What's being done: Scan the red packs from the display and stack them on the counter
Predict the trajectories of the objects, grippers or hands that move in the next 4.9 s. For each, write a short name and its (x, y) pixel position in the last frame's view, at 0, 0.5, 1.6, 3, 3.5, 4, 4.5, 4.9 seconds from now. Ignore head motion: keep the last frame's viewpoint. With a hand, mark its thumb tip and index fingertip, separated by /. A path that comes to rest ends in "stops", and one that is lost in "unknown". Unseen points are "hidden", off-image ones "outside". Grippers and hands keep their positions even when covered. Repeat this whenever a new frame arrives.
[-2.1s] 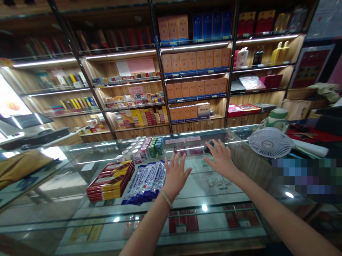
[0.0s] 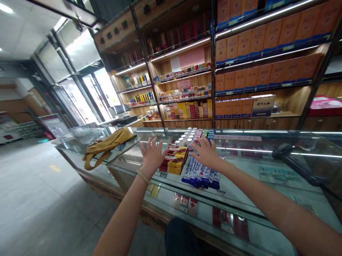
red and yellow snack pack: (177, 149) (177, 149) (180, 141) (245, 134) (255, 131) (259, 135) (261, 138) (260, 139)
left hand: (167, 149)/(162, 141) (168, 149)/(165, 151) (175, 143)/(170, 146) (237, 138)/(231, 141) (245, 136)/(240, 139) (250, 141)/(241, 131) (255, 149)/(253, 131) (257, 146)/(253, 132)
right hand: (191, 153)/(191, 144) (183, 155)/(188, 152) (190, 146)/(191, 143) (263, 136)/(259, 136) (272, 135)/(269, 136) (278, 135)/(275, 138) (276, 137)/(273, 141) (269, 142)/(271, 145)

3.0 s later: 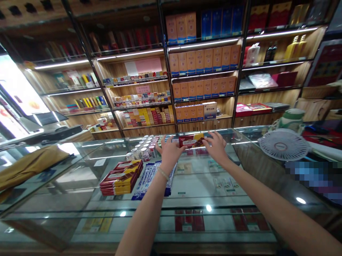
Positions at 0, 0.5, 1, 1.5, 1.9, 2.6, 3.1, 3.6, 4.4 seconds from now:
red and yellow snack pack: (191, 141) (198, 137) (201, 140) (202, 142) (201, 143) (204, 155) (201, 150) (202, 144) (202, 144)
left hand: (185, 145)/(181, 149) (192, 142)/(188, 145) (196, 146)/(188, 138) (200, 152)/(196, 137) (200, 149)/(196, 138) (207, 157)/(205, 142) (208, 157)/(202, 141) (201, 152)/(182, 131) (197, 152)/(194, 139)
right hand: (204, 140)/(202, 141) (210, 139)/(209, 139) (212, 138)/(212, 141) (210, 140)/(210, 144) (205, 146)/(208, 148) (207, 148)/(204, 147) (208, 146)/(208, 150) (212, 140)/(212, 144) (210, 144)/(212, 143)

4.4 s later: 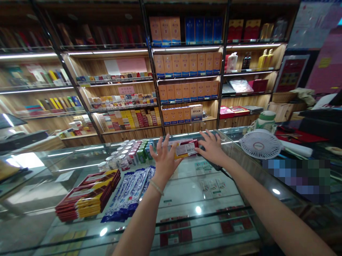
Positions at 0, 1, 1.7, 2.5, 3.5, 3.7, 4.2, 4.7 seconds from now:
red and yellow snack pack: (186, 149) (185, 150) (178, 149) (173, 148) (173, 148) (173, 148) (175, 147) (183, 149)
black handheld barcode scanner: (216, 163) (206, 153) (210, 148) (199, 160) (194, 167) (193, 172) (195, 174) (199, 175)
left hand: (181, 158)/(178, 144) (182, 159)/(177, 144) (174, 158)/(170, 143) (170, 155)/(166, 142) (169, 156)/(165, 143) (169, 155)/(165, 143) (171, 156)/(167, 143) (180, 157)/(174, 144)
right hand: (194, 148)/(196, 148) (202, 158)/(208, 151) (203, 150)/(205, 150) (195, 167)/(193, 162) (195, 173)/(194, 164) (193, 178)/(193, 169) (188, 174)/(192, 168) (194, 153)/(192, 150)

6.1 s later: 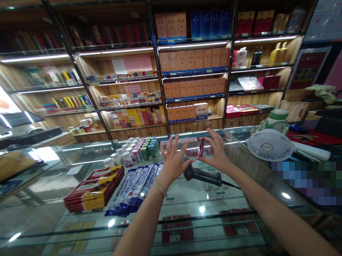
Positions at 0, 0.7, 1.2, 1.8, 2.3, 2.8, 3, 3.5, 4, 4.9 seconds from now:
red and yellow snack pack: (202, 147) (197, 151) (192, 149) (196, 148) (204, 140) (228, 139) (229, 140) (222, 140) (221, 137) (219, 139)
left hand: (191, 159)/(188, 143) (190, 154)/(189, 157) (180, 150)/(180, 152) (188, 158)/(183, 141) (193, 149)/(191, 137) (219, 147)/(215, 137) (220, 148)/(216, 139) (215, 147)/(211, 139) (214, 142)/(211, 137) (216, 143)/(212, 140)
right hand: (196, 157)/(200, 141) (194, 160)/(195, 145) (200, 156)/(201, 140) (203, 154)/(203, 140) (210, 147)/(209, 132) (234, 145)/(232, 130) (235, 147)/(233, 132) (228, 146)/(226, 135) (226, 143)/(225, 134) (224, 140)/(221, 138)

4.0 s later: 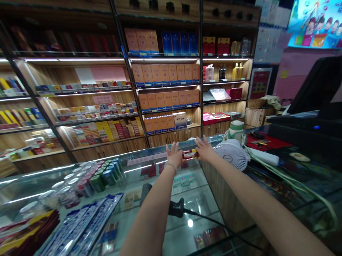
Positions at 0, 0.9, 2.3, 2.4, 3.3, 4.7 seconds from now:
left hand: (185, 160)/(182, 154) (188, 159)/(184, 157) (187, 162)/(184, 156) (187, 161)/(184, 155) (188, 162)/(184, 154) (147, 167)/(145, 154)
right hand: (198, 159)/(196, 149) (196, 155)/(194, 153) (191, 157)/(193, 152) (191, 156)/(192, 151) (191, 157)/(193, 151) (162, 169)/(160, 160)

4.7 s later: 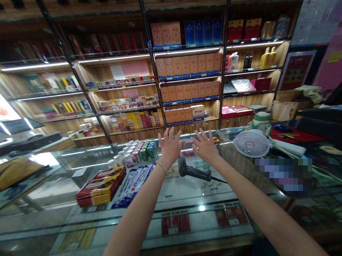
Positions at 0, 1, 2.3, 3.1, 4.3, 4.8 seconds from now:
red and yellow snack pack: hidden (88, 196) (88, 196) (95, 187) (176, 146) (182, 144)
left hand: (184, 141)/(180, 132) (137, 159)/(136, 150) (85, 207)/(90, 185) (91, 199)/(88, 180) (172, 154)/(166, 141) (176, 150)/(172, 140)
right hand: (193, 145)/(191, 138) (159, 160)/(158, 154) (103, 203)/(118, 179) (113, 191)/(119, 172) (189, 150)/(188, 137) (194, 148)/(192, 137)

